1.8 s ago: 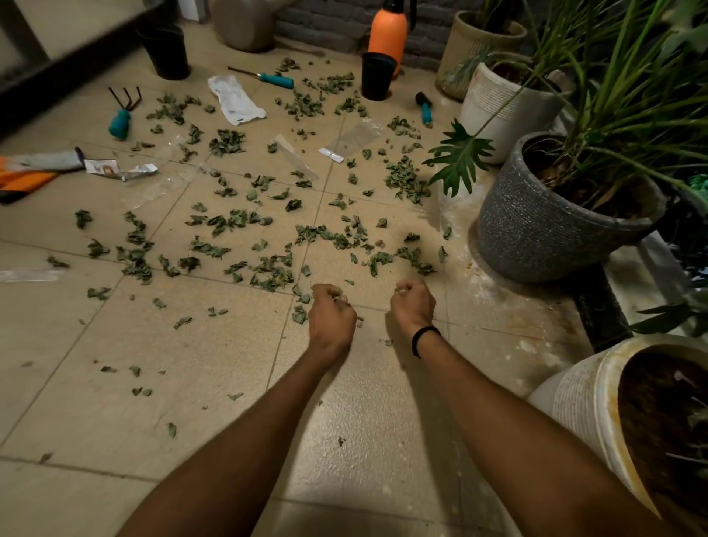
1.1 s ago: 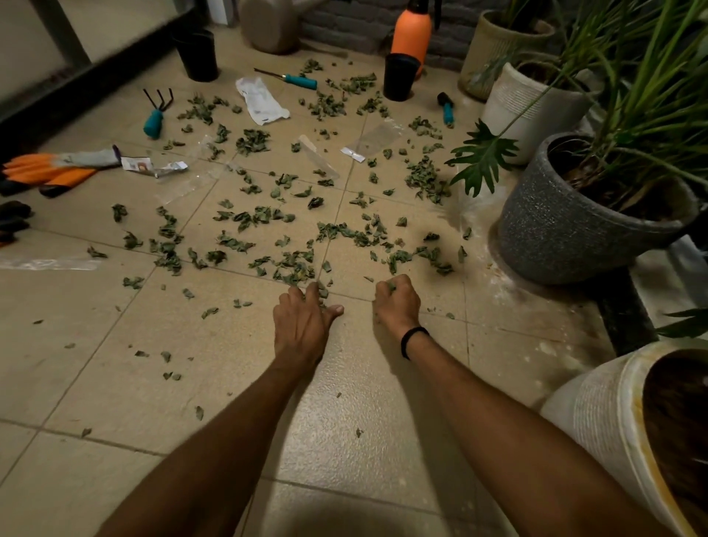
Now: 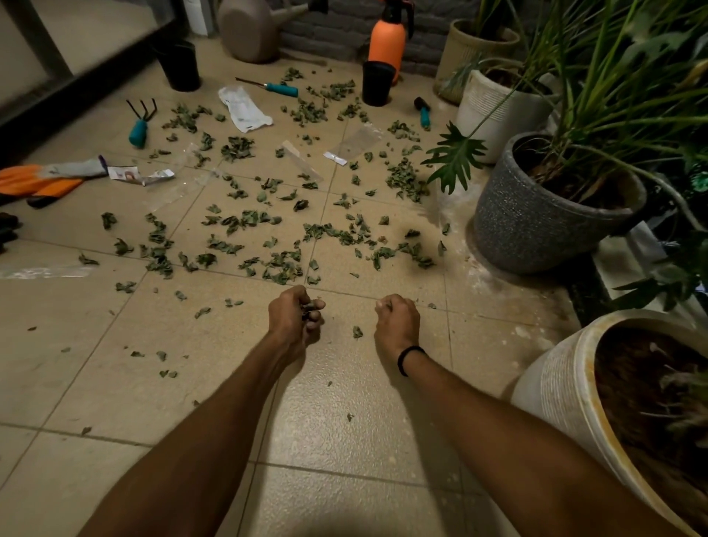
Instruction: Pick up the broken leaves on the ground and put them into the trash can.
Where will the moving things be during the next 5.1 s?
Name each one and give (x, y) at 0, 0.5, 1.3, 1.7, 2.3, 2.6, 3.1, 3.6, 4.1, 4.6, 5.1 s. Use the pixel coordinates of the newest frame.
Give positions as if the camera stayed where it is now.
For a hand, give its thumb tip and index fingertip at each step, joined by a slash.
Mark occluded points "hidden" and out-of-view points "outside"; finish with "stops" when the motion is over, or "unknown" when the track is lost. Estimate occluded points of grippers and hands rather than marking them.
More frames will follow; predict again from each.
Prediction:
handful of broken green leaves: hidden hidden (411, 299) (389, 306) outside hidden hidden hidden hidden hidden hidden
left hand: (312, 305)/(319, 307) (369, 320)/(359, 329) (356, 331)/(357, 322) (287, 292)/(279, 289) unknown
right hand: (387, 307)/(381, 312) (447, 315)/(444, 314) (410, 303)/(406, 300) (376, 296)/(376, 292) outside unknown

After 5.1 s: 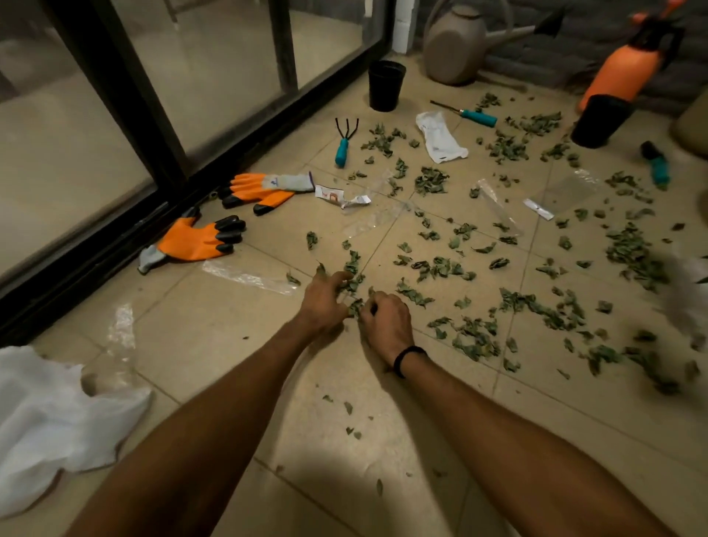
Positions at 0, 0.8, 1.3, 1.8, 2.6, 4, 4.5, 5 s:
handful of broken green leaves: (351, 279) (349, 297) (348, 275) (334, 282) hidden (273, 254) (279, 258) (284, 262)
handful of broken green leaves: (370, 303) (399, 296) (387, 292) (372, 287) (358, 260) (352, 270) (367, 286) (374, 280)
left hand: (341, 314)/(347, 280) (344, 300)/(346, 302) (355, 271)/(345, 280) (319, 272)/(322, 275) (334, 270)/(334, 273) (260, 230)/(274, 240) (308, 279)/(292, 277) (282, 236)/(290, 250)
right hand: (366, 309)/(367, 314) (395, 301)/(397, 297) (386, 296)/(382, 291) (379, 293)/(371, 284) (363, 257)/(365, 249) (350, 265)/(359, 264) (376, 260)/(375, 265) (361, 269)/(364, 278)

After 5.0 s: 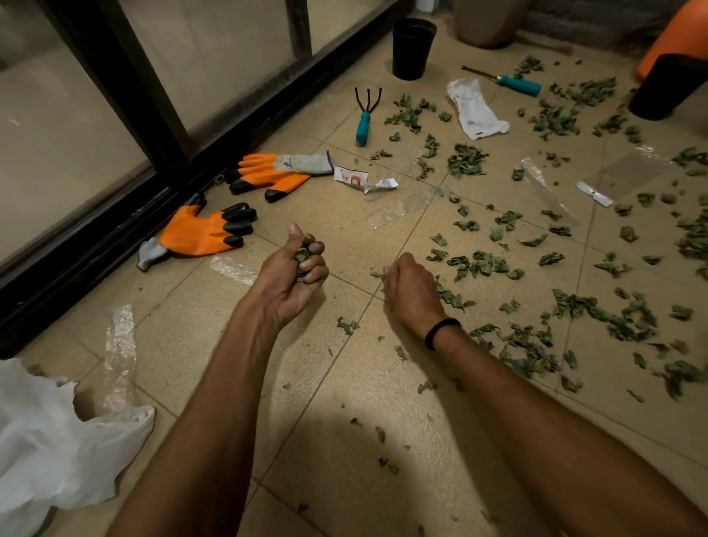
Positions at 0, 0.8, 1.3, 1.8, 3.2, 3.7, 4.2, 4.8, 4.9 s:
handful of broken green leaves: (302, 258) hidden hidden (320, 312) hidden hidden hidden hidden hidden
handful of broken green leaves: (402, 276) (415, 265) (405, 271) (396, 276) hidden hidden hidden hidden hidden
left hand: (299, 229)/(309, 246) (354, 317)/(344, 319) (314, 285)/(319, 304) (315, 298)/(328, 296) unknown
right hand: (391, 266)/(394, 276) (405, 261)/(404, 264) (369, 274)/(367, 277) (390, 277)/(389, 274) unknown

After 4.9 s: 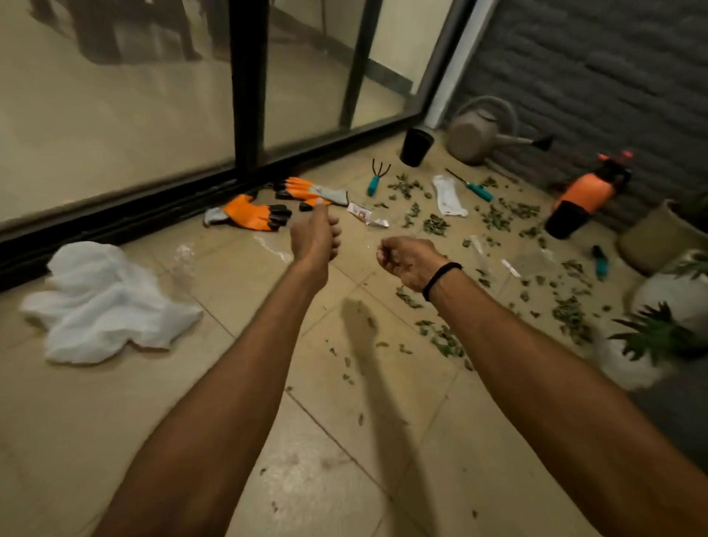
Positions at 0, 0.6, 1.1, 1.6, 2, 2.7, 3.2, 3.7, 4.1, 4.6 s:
handful of broken green leaves: (447, 341) (447, 341) (444, 332) (424, 322) (416, 304) (419, 311) (421, 315) (451, 344) hidden hidden
handful of broken green leaves: hidden hidden (453, 348) (465, 334) (459, 334) hidden hidden hidden hidden hidden
left hand: (320, 201)/(340, 223) (428, 306)/(422, 301) (456, 345)/(448, 332) (425, 321)/(432, 319) (408, 294)/(421, 303) (415, 300)/(410, 300) (421, 302)/(431, 310) (458, 348)/(451, 334) (455, 335)/(449, 335) (416, 294)/(419, 304)
right hand: (382, 247)/(383, 245) (473, 343)/(474, 351) (464, 353)/(468, 355) (469, 333)/(469, 337) (464, 336)/(459, 331) (447, 313)/(447, 314) (500, 336)/(491, 343) (470, 356)/(469, 358) (485, 342)/(483, 339) (469, 327)/(466, 324)

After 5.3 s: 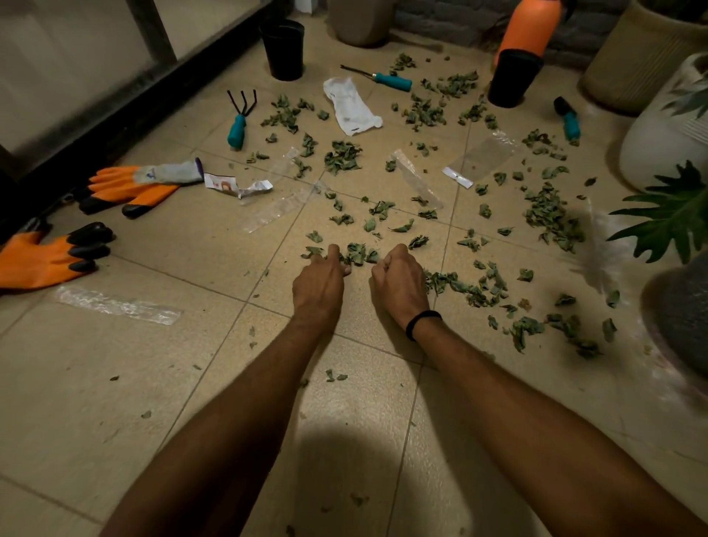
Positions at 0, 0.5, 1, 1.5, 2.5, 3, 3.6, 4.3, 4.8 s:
handful of broken green leaves: (343, 259) (242, 275) (36, 308) hidden hidden hidden hidden hidden hidden
handful of broken green leaves: (382, 261) (368, 261) (175, 268) hidden hidden hidden hidden hidden hidden
pinch of small leaf fragments: hidden hidden hidden hidden hidden hidden hidden (335, 382) (286, 390)
left hand: (345, 266)/(333, 254) (315, 251)/(319, 279) (3, 312)/outside unknown
right hand: (385, 259)/(389, 258) (368, 267)/(376, 271) (141, 298)/(146, 308) unknown

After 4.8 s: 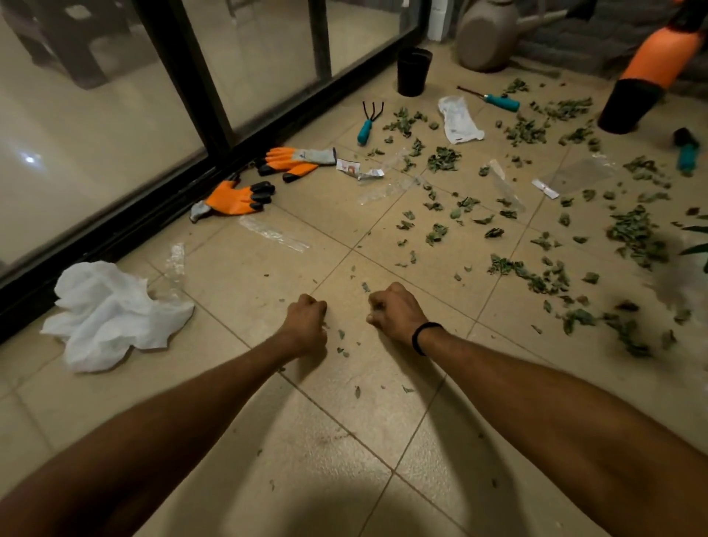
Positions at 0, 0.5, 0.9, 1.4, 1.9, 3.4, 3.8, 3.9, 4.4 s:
pinch of small leaf fragments: (324, 326) hidden hidden hidden hidden outside hidden hidden hidden
pinch of small leaf fragments: (371, 308) (365, 287) hidden hidden hidden (13, 361) outside hidden hidden
left hand: (325, 329)/(324, 310) (341, 358)/(350, 332) (337, 376)/(351, 339) (360, 391)/(360, 364) (354, 403)/(360, 387) outside unknown
right hand: (374, 312)/(376, 307) (375, 286)/(367, 273) (372, 293)/(354, 286) (391, 347)/(369, 335) (384, 405)/(399, 398) outside/(1, 359) outside unknown

